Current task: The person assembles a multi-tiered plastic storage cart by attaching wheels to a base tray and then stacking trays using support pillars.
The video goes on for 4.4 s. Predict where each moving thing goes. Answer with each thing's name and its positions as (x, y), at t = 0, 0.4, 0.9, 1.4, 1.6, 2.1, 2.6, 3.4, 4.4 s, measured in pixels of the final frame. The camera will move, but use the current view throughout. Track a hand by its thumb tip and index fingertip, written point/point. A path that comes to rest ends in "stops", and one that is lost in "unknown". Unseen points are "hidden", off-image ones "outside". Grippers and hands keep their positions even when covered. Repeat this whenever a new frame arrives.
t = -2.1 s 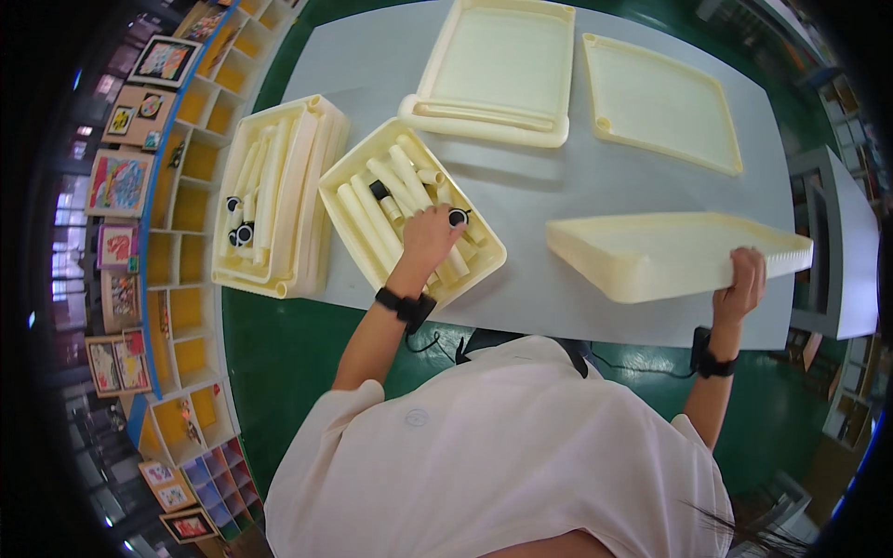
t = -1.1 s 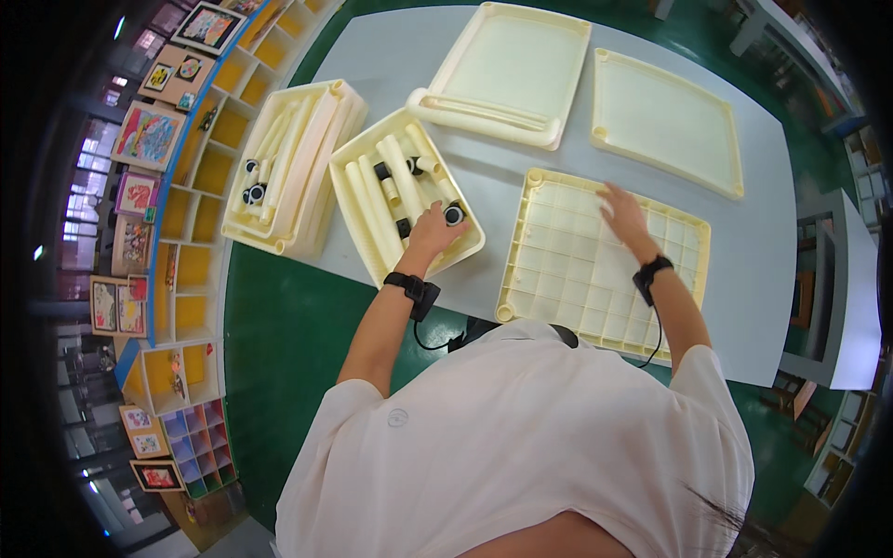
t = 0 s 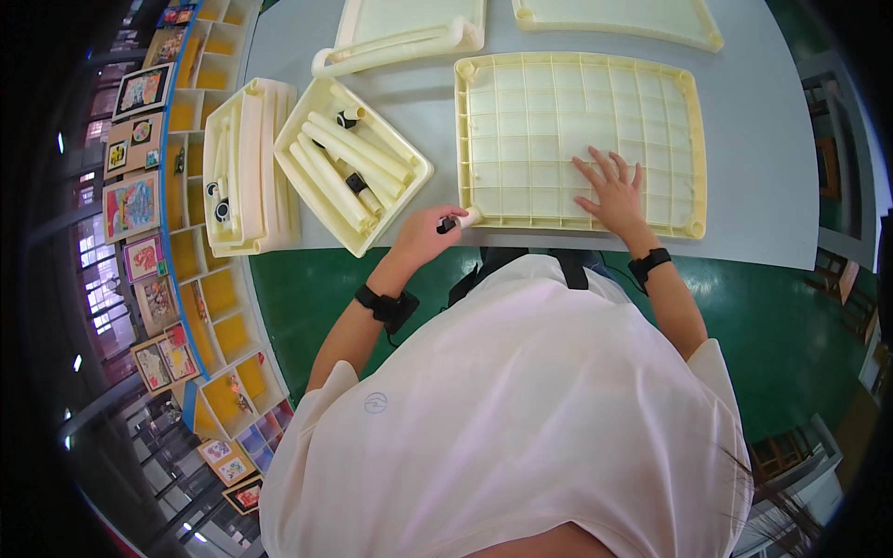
black and white caster wheel: (452, 222) (463, 210) (472, 202) (445, 214) (445, 214) (445, 214) (451, 209) (458, 201) (467, 204)
black and white caster wheel: (357, 184) (357, 184) (357, 184) (357, 184) (357, 180) (353, 143) (543, 229) (714, 226) (699, 217)
left hand: (459, 230)/(462, 217) (464, 209)/(460, 210) (470, 208)/(472, 210) (436, 175)/(429, 163) (366, 183)/(351, 167) (369, 149)/(357, 122) (528, 215)/(545, 206) (465, 216)/(469, 191) (470, 179)/(469, 195)

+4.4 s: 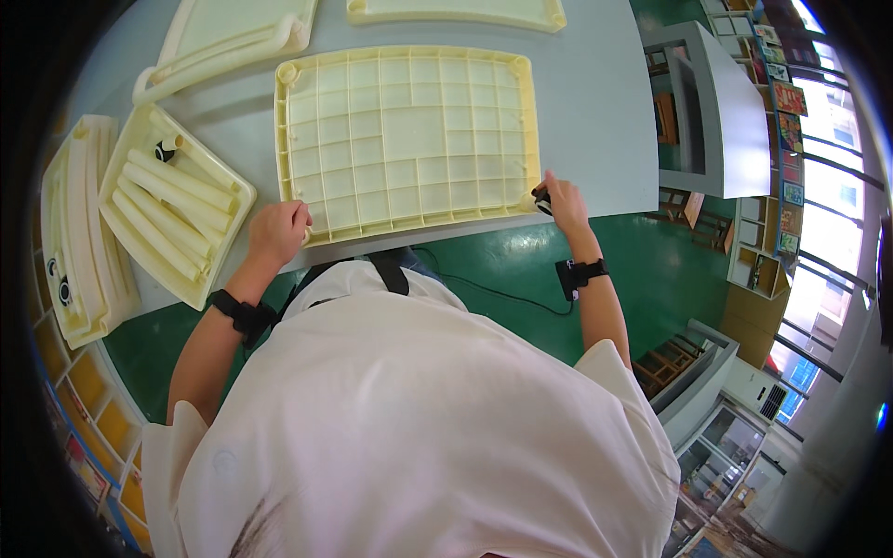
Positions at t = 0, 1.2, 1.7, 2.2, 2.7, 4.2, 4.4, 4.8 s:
black and white caster wheel: (165, 149) (165, 149) (165, 149) (165, 149) (165, 149) (279, 66) (288, 74) (293, 77)
left hand: (303, 204)/(304, 222) (302, 204)/(303, 221) (306, 199)/(308, 219) (301, 202)/(309, 210) (173, 167)/(174, 161) (281, 74)/(280, 61) (283, 75)/(282, 68) (286, 79)/(287, 69)
right hand: (547, 173)/(543, 188) (547, 163)/(543, 188) (547, 178)/(541, 176) (543, 173)/(543, 175) (545, 166)/(542, 176) (458, 166)/(458, 140) (437, 161)/(435, 131) (434, 163)/(431, 133)

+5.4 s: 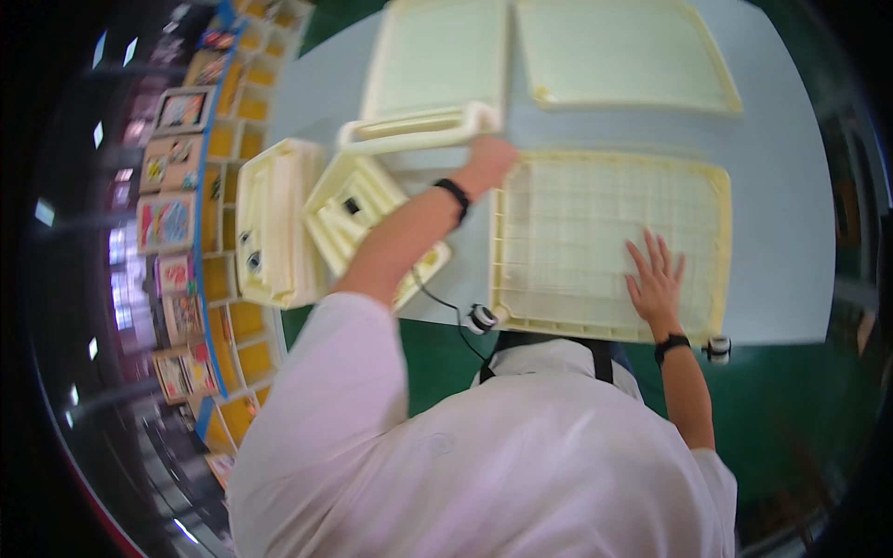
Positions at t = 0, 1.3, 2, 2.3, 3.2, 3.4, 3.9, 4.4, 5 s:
cream plastic base tray: (610, 244) (610, 244) (610, 244) (610, 244) (610, 244) (610, 244) (610, 244) (616, 249) (656, 263)
black and white caster wheel: (352, 206) (358, 196) (553, 236) (584, 237) (735, 183) (737, 187) (738, 183) (760, 188) hidden
left hand: (505, 162)/(503, 163) (374, 201)/(364, 190) (551, 234)/(569, 219) (565, 237)/(578, 240) (541, 233)/(543, 211) (541, 235)/(543, 213) (540, 230)/(543, 207) (508, 231)/(506, 227) (509, 227)/(512, 191)
right hand: (633, 278)/(633, 245) (653, 266)/(656, 245) (579, 192)/(555, 212) (610, 203)/(594, 212) (738, 186)/(744, 178) (737, 195)/(743, 188) (737, 191)/(743, 184) (760, 193)/(765, 181) (758, 350)/(779, 343)

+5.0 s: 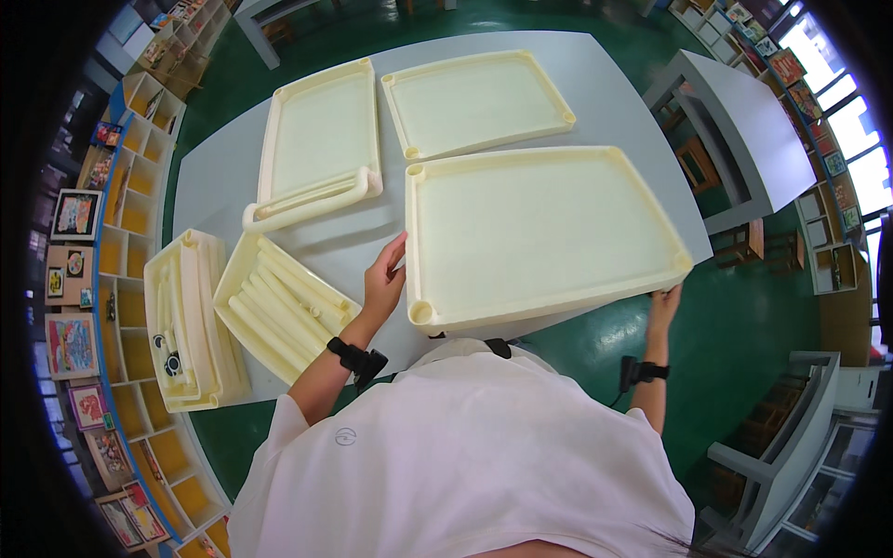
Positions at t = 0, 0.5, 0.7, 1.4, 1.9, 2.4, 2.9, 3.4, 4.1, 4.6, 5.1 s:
cream plastic base tray: (541, 233) (505, 229) (500, 231) (499, 225) (503, 221) (503, 235) stops
cream plastic support pillar: hidden hidden hidden hidden (282, 315) (355, 230) (430, 226) (351, 260) (362, 329) (362, 353) (374, 332)
cream plastic support pillar: hidden hidden hidden hidden (293, 301) (380, 221) (460, 251) (483, 217) (543, 251) (601, 240) (696, 263)
left hand: (407, 265)/(403, 232) (378, 294)/(381, 269) (318, 323)/(316, 317) (319, 318)/(302, 329) (316, 307)/(312, 313) (386, 286)/(375, 254) (429, 263)/(453, 260) (395, 262)/(386, 259) (411, 337)/(391, 333) (381, 334)/(375, 342) (371, 310)/(371, 319)
right hand: (656, 279)/(671, 265) (615, 290)/(619, 279) (656, 269)/(658, 262) (619, 238)/(637, 231) (617, 241)/(635, 233) (519, 246)/(523, 190) (442, 228)/(457, 198) (466, 217)/(470, 203) (514, 248)/(522, 253) (582, 229)/(585, 232) (696, 244)/(699, 251)

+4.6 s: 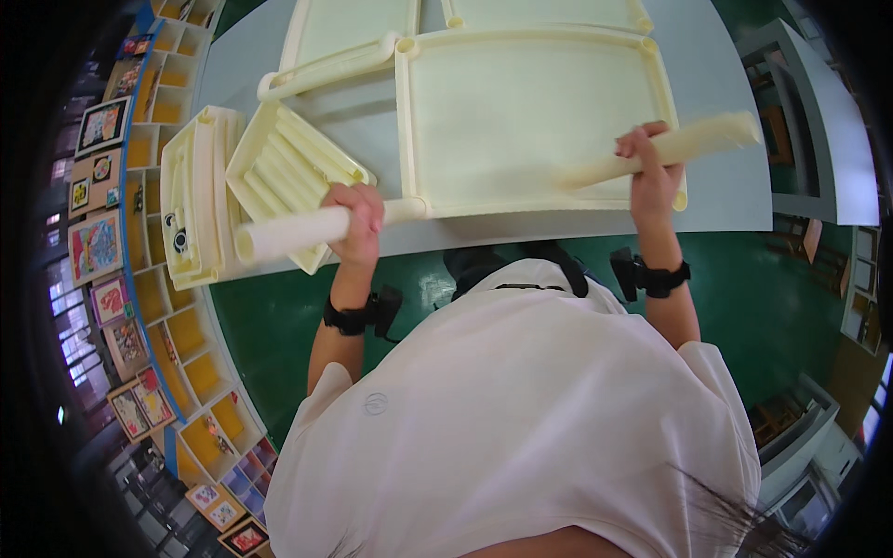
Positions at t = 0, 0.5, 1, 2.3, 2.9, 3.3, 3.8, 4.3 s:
cream plastic support pillar: (328, 226) (354, 201) (354, 214) (360, 220) (344, 222) (364, 235) (389, 251) (389, 251)
cream plastic support pillar: (659, 151) (763, 226) (763, 225) (772, 218) (750, 202) (767, 206) (779, 228) (779, 228)
cream plastic support pillar: hidden hidden hidden hidden hidden hidden (301, 185) (278, 162)
left hand: (364, 207)/(359, 216) (361, 179)/(361, 189) (350, 191)/(350, 203) (354, 192)/(358, 205) (372, 196)/(362, 199) (450, 224)/(437, 205) (316, 180)/(315, 185) (297, 164)/(303, 174)
right hand: (638, 132)/(640, 137) (766, 206)/(766, 214) (766, 211)/(766, 218) (743, 204)/(747, 211) (722, 185)/(733, 182) (760, 184)/(759, 188) (713, 211)/(734, 223) (601, 188)/(607, 152)

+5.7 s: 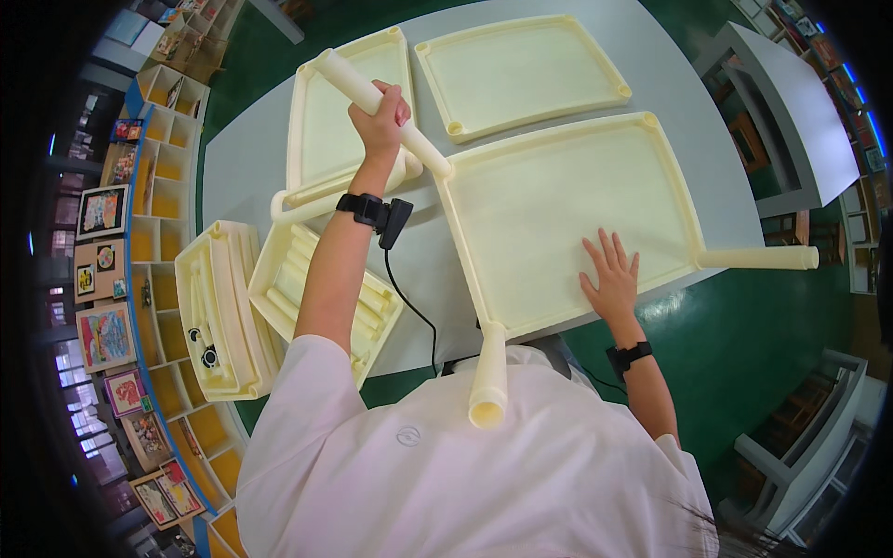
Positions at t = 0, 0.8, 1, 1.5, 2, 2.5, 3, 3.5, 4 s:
cream plastic base tray: (572, 223) (572, 223) (572, 223) (572, 223) (572, 223) (572, 223) (572, 223) (553, 223) (643, 219)
cream plastic support pillar: (490, 377) (490, 377) (490, 377) (490, 377) (490, 377) (417, 384) (410, 390) (404, 383) (616, 358)
cream plastic support pillar: hidden hidden (335, 271) (338, 284) (548, 271) (704, 75) (673, 62) (689, 84) (769, 129)
left hand: (397, 87)/(392, 100) (377, 182)/(372, 186) (352, 269)/(350, 287) (338, 282)/(342, 288) (428, 323)/(424, 268) (419, 373)/(441, 376) (363, 380)/(424, 390) (417, 366)/(422, 386) (602, 337)/(603, 339)
right hand: (586, 275)/(588, 242) (587, 268)/(588, 236) (581, 266)/(581, 233) (586, 266)/(586, 233) (490, 263)/(455, 229) (681, 65)/(681, 72) (654, 67)/(657, 74) (662, 87)/(664, 90) (706, 150)/(712, 159)

